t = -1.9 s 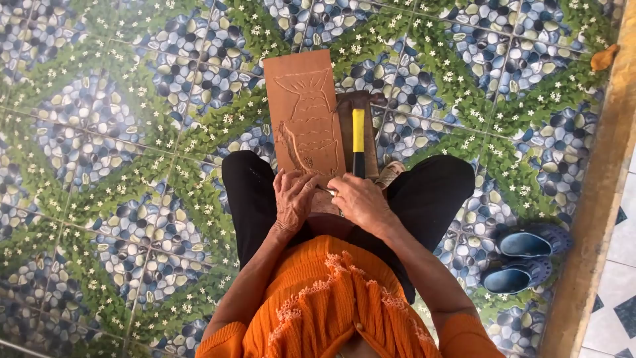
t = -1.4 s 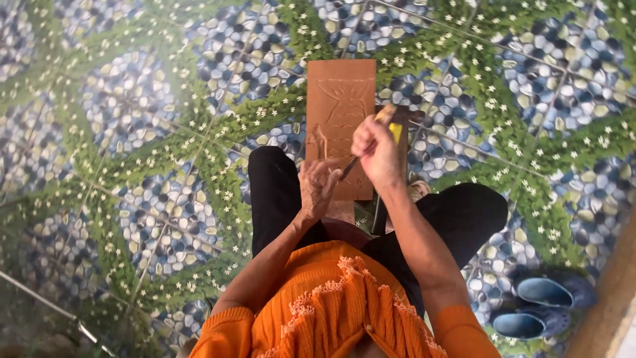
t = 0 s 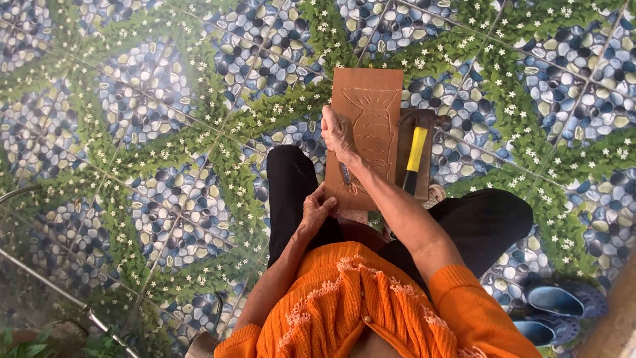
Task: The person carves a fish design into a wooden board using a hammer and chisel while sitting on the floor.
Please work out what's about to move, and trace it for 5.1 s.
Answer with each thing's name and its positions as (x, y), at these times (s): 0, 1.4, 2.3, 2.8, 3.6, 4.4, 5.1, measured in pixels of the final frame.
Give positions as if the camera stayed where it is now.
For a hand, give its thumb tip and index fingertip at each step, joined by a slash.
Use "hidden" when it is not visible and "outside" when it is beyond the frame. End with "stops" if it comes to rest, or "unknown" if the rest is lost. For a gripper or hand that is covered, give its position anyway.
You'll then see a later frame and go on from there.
wooden-handled chisel: (338, 149) (383, 182) (369, 211) (369, 211) (369, 208) (366, 207) (361, 206)
left hand: (335, 199)/(326, 182) (338, 197)/(329, 181) (347, 196)/(326, 175) (350, 197)/(327, 175) (345, 191)/(327, 171) (348, 195)/(325, 174) (347, 196)/(323, 174)
right hand: (325, 108)/(326, 129) (371, 185)/(382, 175) (373, 225)/(366, 206) (371, 225)/(364, 208) (373, 222)/(367, 204) (373, 223)/(366, 205) (366, 221)/(359, 203)

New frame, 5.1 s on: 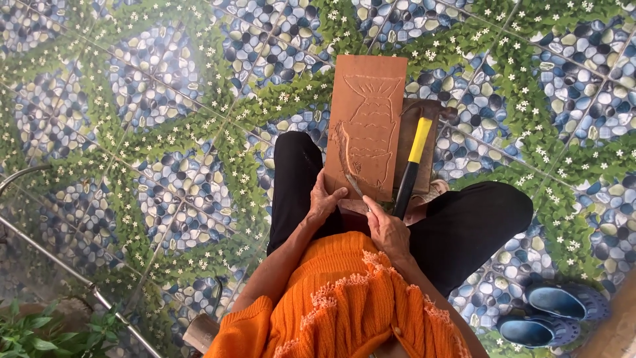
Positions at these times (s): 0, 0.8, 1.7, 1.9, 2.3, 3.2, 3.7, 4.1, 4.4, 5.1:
wooden-handled chisel: (365, 201) (369, 201) (377, 192) (386, 227) (324, 183) (333, 149) (351, 152) (358, 152) (356, 154) (366, 197)
claw hammer with yellow and black handle: (414, 159) (414, 159) (414, 159) (414, 159) (412, 155) (446, 161) (467, 218) (467, 219) (463, 223) (459, 247)
left hand: (351, 190)/(328, 166) (350, 186)/(328, 164) (389, 234)/(398, 188) (389, 241)/(398, 199) (345, 181)/(343, 174) (352, 153)/(346, 150) (368, 165)/(355, 149) (372, 165)/(363, 148) (368, 167)/(360, 153) (372, 206)/(378, 202)
right hand: (369, 216)/(363, 198) (369, 212)/(364, 194) (378, 219)/(386, 205) (390, 225)/(388, 212) (403, 174)/(416, 168) (431, 163)/(441, 158) (460, 224)/(452, 217) (459, 226)/(452, 217) (454, 227)/(448, 219) (435, 251)/(444, 243)

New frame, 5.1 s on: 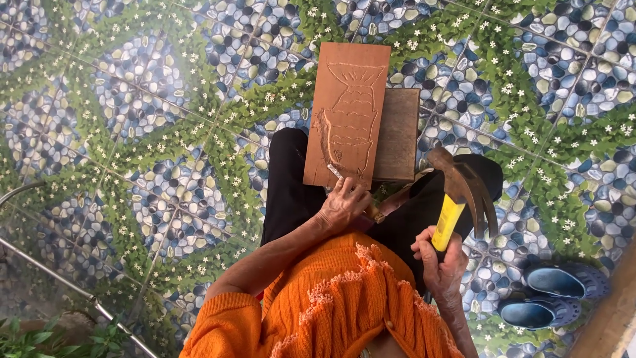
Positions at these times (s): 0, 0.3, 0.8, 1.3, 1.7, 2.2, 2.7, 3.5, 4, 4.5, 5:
wooden-handled chisel: (355, 193) (356, 187) (325, 152) (330, 152) (338, 145) (353, 139) (365, 142) (371, 140) stops
claw hammer with yellow and black handle: (443, 237) (438, 241) (433, 241) (430, 240) (430, 240) (429, 222) (433, 196) (439, 184) (457, 181) (452, 174) (433, 185)
left hand: (361, 202)/(367, 197) (354, 182)/(365, 176) (337, 159)/(333, 151) (342, 159)/(330, 155) (349, 156)/(338, 145) (361, 155)/(353, 138) (365, 157)/(362, 141) (370, 156)/(368, 139) (370, 154)/(369, 139) (370, 152)/(372, 137) (367, 156)/(367, 142)
right hand: (423, 243)/(431, 234) (424, 247)/(425, 230) (419, 247)/(421, 228) (416, 247)/(419, 228) (416, 247)/(418, 230) (420, 227)/(416, 211) (426, 196)/(417, 187) (433, 184)/(424, 175) (452, 179)/(442, 170) (444, 173)/(438, 164) (424, 186)/(418, 180)

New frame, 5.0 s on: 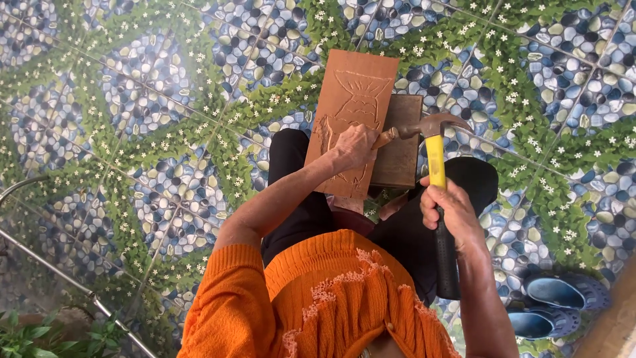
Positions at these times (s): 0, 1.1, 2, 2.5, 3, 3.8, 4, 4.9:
wooden-handled chisel: (376, 142) (377, 140) (383, 143) (380, 145) (375, 147) (359, 200) (357, 198) (355, 192)
claw hammer with yellow and black handle: (438, 186) (458, 180) (450, 184) (444, 194) (454, 206) (443, 210) (443, 211) (423, 271)
left hand: (372, 157)/(372, 143) (377, 147)/(374, 144) (377, 147)/(378, 144) (372, 149)/(374, 145) (369, 150)/(374, 137) (372, 207)/(367, 199) (365, 202)/(365, 193) (362, 200)/(366, 192)
right hand: (430, 186)/(424, 181) (450, 178)/(444, 173) (441, 185)/(437, 178) (437, 193)/(430, 188) (446, 206)/(440, 199) (433, 212)/(429, 205) (433, 213)/(429, 206) (414, 275)/(418, 264)

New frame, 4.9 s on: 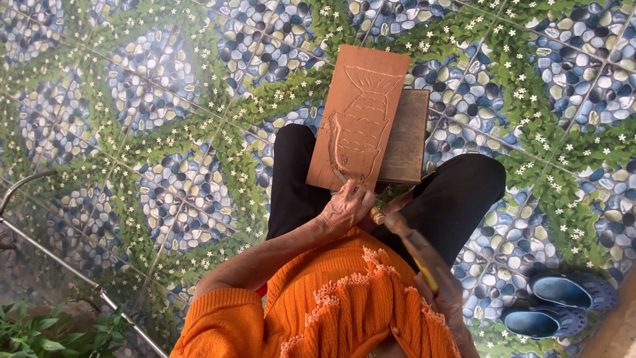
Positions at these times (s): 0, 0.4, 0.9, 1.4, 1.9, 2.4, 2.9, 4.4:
claw hammer with yellow and black handle: (426, 275) (416, 272) (410, 268) (406, 267) (419, 271) (420, 277) (412, 266) (420, 271)
right hand: (416, 279)/(421, 268) (406, 279)/(414, 266) (402, 273)/(406, 275) (394, 273)/(406, 267) (391, 288)/(409, 289) (405, 295)/(418, 291) (405, 271)/(411, 269) (404, 271)/(410, 269)

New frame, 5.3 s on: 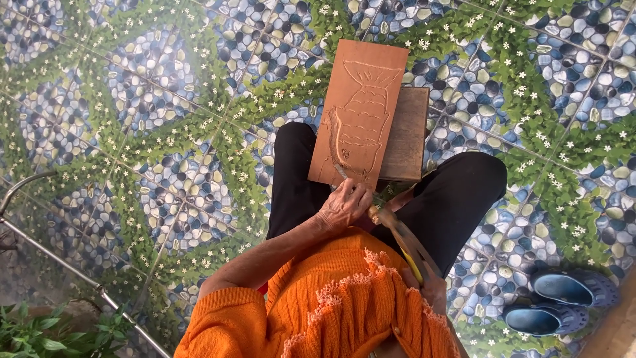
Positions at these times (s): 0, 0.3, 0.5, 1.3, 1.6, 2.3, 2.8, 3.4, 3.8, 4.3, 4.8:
wooden-handled chisel: (358, 193) (356, 189) (360, 190) (358, 188) (353, 174) (301, 135) (309, 159) (314, 123) (345, 140) (353, 152) (355, 154)
claw hammer with yellow and black handle: (412, 266) (414, 270) (420, 277) (416, 262) (425, 260) (426, 256) (425, 246) stops
left hand: (365, 200)/(370, 190) (363, 198)/(370, 189) (364, 195)/(370, 188) (364, 193)/(370, 185) (351, 164)/(353, 163) (300, 130)/(300, 134) (319, 154)/(316, 149) (324, 127)/(312, 122) (349, 149)/(349, 144) (353, 162)/(359, 154) (350, 167)/(365, 152)
right hand: (404, 271)/(412, 270) (405, 273)/(412, 265) (405, 271)/(412, 262) (407, 267)/(411, 265) (415, 264)/(415, 265) (414, 261)/(414, 262) (415, 253)/(412, 253) stops

